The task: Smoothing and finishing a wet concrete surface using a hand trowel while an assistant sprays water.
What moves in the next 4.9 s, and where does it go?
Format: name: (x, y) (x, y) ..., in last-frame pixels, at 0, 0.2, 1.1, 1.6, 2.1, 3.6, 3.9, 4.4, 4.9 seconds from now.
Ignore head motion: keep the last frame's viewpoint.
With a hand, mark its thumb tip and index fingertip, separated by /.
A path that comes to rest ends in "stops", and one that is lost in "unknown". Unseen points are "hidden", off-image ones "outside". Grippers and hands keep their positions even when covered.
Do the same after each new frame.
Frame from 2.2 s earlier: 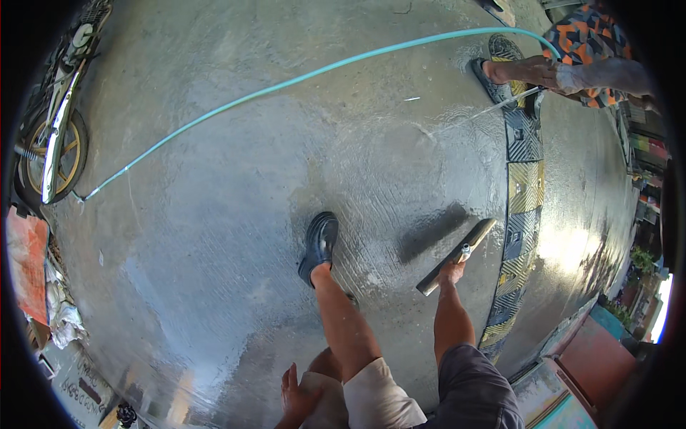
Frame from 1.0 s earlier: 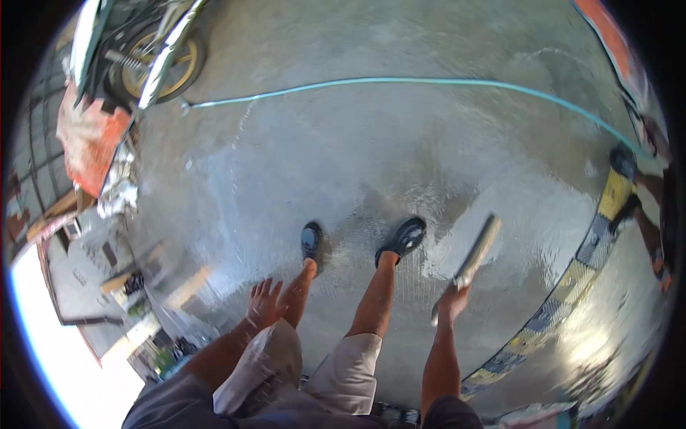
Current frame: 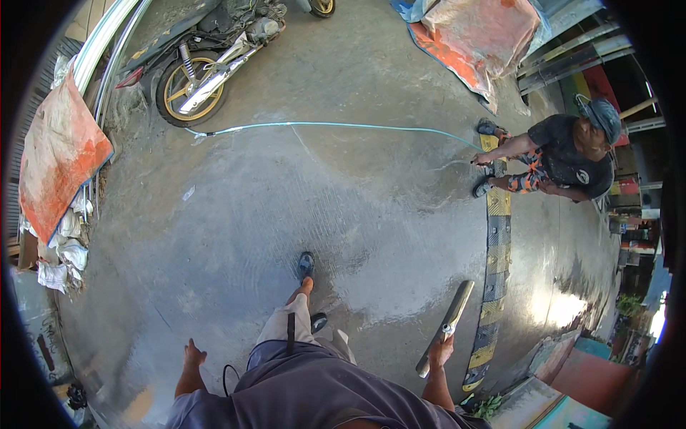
metal squeegee with black rubber blade: (447, 327) (429, 345) outside outside outside outside outside outside (258, 414)
left hand: (206, 355)/(187, 339) (206, 368)/(187, 348) (165, 257)/(161, 248) (174, 400)/(175, 416) outside (141, 386)/(134, 373) (135, 369)/(127, 355) (137, 362)/(128, 347) (140, 355)/(132, 339)
right hand: (440, 338)/(451, 332) (420, 355)/(434, 349) outside outside outside outside outside outside (254, 419)/(262, 417)

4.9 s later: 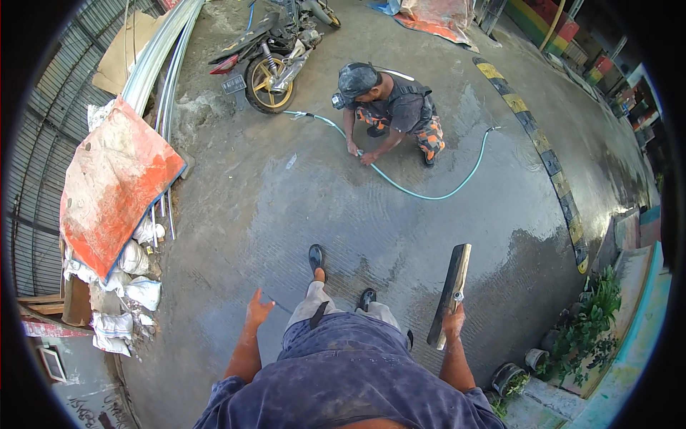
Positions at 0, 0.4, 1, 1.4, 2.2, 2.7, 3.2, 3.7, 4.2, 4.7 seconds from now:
metal squeegee with black rubber blade: (451, 296) (438, 292) (421, 264) (385, 282) (253, 278) (222, 247) (201, 264) (176, 313) (172, 313) (177, 318)
left hand: (273, 304)/(258, 288) (258, 273)/(246, 262) (246, 227)/(237, 214) (211, 302)/(203, 289) (160, 304)/(157, 298) (142, 276)/(141, 269) (143, 230)/(145, 224) (148, 201)/(151, 195) (163, 197)/(168, 189) (185, 193)/(195, 187)
right hand: (448, 308)/(456, 298) (434, 302)/(440, 295) (418, 277)/(426, 269) (382, 294)/(389, 288) (250, 288)/(260, 284) (219, 256)/(228, 253) (193, 271)/(202, 270) (168, 314)/(174, 320) stops

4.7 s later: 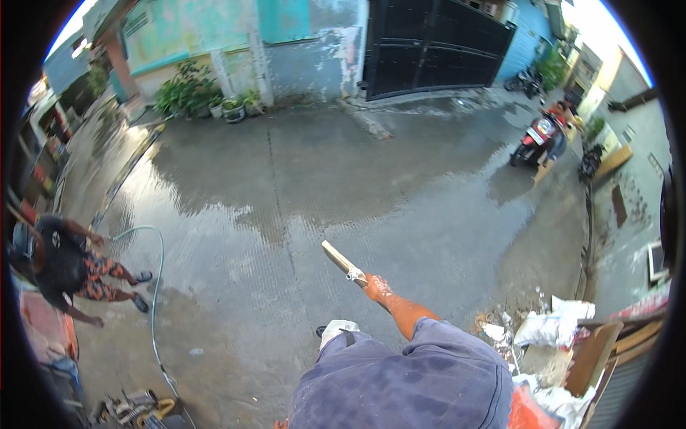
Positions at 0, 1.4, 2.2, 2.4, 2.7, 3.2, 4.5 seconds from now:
metal squeegee with black rubber blade: (355, 275) (313, 234) (234, 194) (233, 187) (213, 169) (151, 188) (150, 212)
left hand: (276, 407)/(265, 406) (294, 400)/(292, 407) (167, 281)/(163, 285) (178, 292)/(183, 302) (201, 299)/(205, 308) (178, 274)/(178, 283) (194, 280)/(196, 293)
right hand: (365, 287)/(366, 278) (323, 240)/(321, 232) (265, 204)/(264, 193) (251, 199)/(250, 190) (216, 173)/(213, 171) (155, 183)/(153, 183) (153, 203)/(154, 204)

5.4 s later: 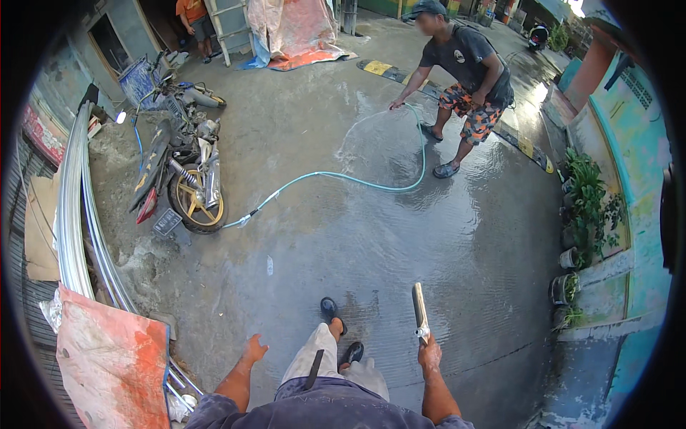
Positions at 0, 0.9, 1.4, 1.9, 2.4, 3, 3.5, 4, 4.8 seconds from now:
metal squeegee with black rubber blade: (422, 328) (375, 283) (348, 234) (341, 192) (350, 132) (328, 143) (286, 173) (372, 225) (276, 216)
turquoise garden hose: (348, 178) (348, 178) (348, 178) (348, 178) (348, 178) (348, 178) (348, 178) (344, 188) (283, 155)
left hand: (268, 348)/(259, 335) (244, 270)/(238, 262) (276, 209)/(275, 203) (247, 172)/(245, 167) (265, 133)/(266, 132) (254, 139)/(254, 138) (256, 177)/(255, 175) (296, 192)/(294, 186) (272, 166)/(268, 162)
right hand: (423, 345)/(429, 336) (375, 296)/(382, 291) (345, 240)/(352, 240) (338, 198)/(344, 197) (352, 135)/(354, 134) (330, 147)/(332, 144) (291, 175)/(290, 173) (364, 230)/(372, 228) (282, 220)/(283, 214)

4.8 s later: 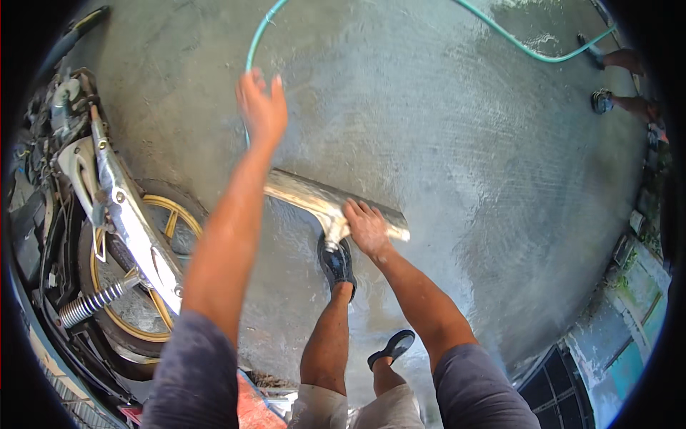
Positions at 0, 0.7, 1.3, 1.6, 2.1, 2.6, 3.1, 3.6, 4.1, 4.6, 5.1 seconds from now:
metal squeegee with black rubber blade: (334, 208) (303, 215) (495, 197) (333, 261) (360, 333) (389, 303) (393, 348) (371, 336) (337, 385) (373, 363) (296, 335)
turquoise garden hose: (270, 15) (441, 271) stops
left hand: (270, 81)/(249, 73) (306, 403)/(292, 401) (330, 407)/(319, 403) (318, 400)/(308, 397) (314, 417)/(308, 414) (331, 415)/(325, 412) (350, 428)/(344, 427) (353, 420)/(348, 418) (341, 427)/(336, 426) outside (285, 424)/(281, 421)
right hand: (353, 215)/(351, 198) (317, 218)/(309, 202) (493, 212)/(500, 204) (352, 269)/(348, 262) (371, 341)/(370, 335) (397, 311)/(399, 310) (397, 354)/(398, 349) (376, 340)/(378, 336) (346, 385)/(343, 382) (377, 367)/(380, 363) (307, 337)/(305, 329)

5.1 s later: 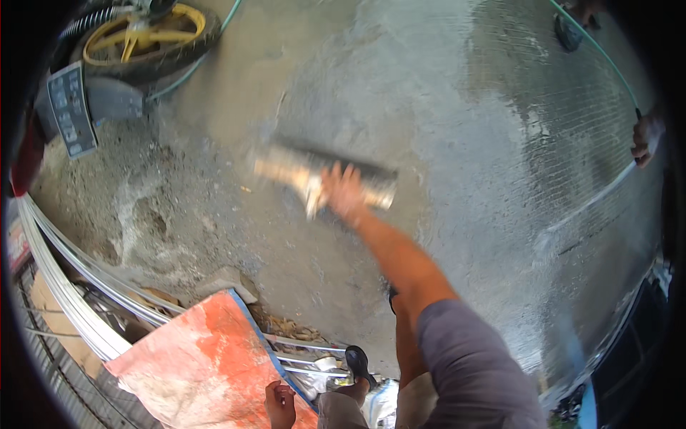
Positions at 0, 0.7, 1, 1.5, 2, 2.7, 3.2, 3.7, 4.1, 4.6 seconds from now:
metal squeegee with black rubber blade: (322, 178) (464, 162) (474, 277) (422, 301) (427, 371) (494, 321) (463, 377) (450, 387) (427, 396) (426, 400)
left hand: (291, 389)/(284, 381) (333, 365)/(346, 345) (351, 357)/(362, 344) (369, 373)/(370, 363) (403, 386)/(414, 378) (483, 383)/(490, 378) (476, 390)/(481, 386) (483, 412)/(488, 408) (489, 409)/(493, 405) (472, 427)/(475, 425)
right hand: (340, 184)/(337, 166) (447, 173)/(456, 176) (460, 288)/(459, 293) (411, 313)/(414, 311) (420, 370)/(418, 372) (484, 327)/(485, 323) (458, 378)/(455, 379) (446, 389)/(445, 389) (424, 396)/(420, 396) (425, 400)/(421, 401)

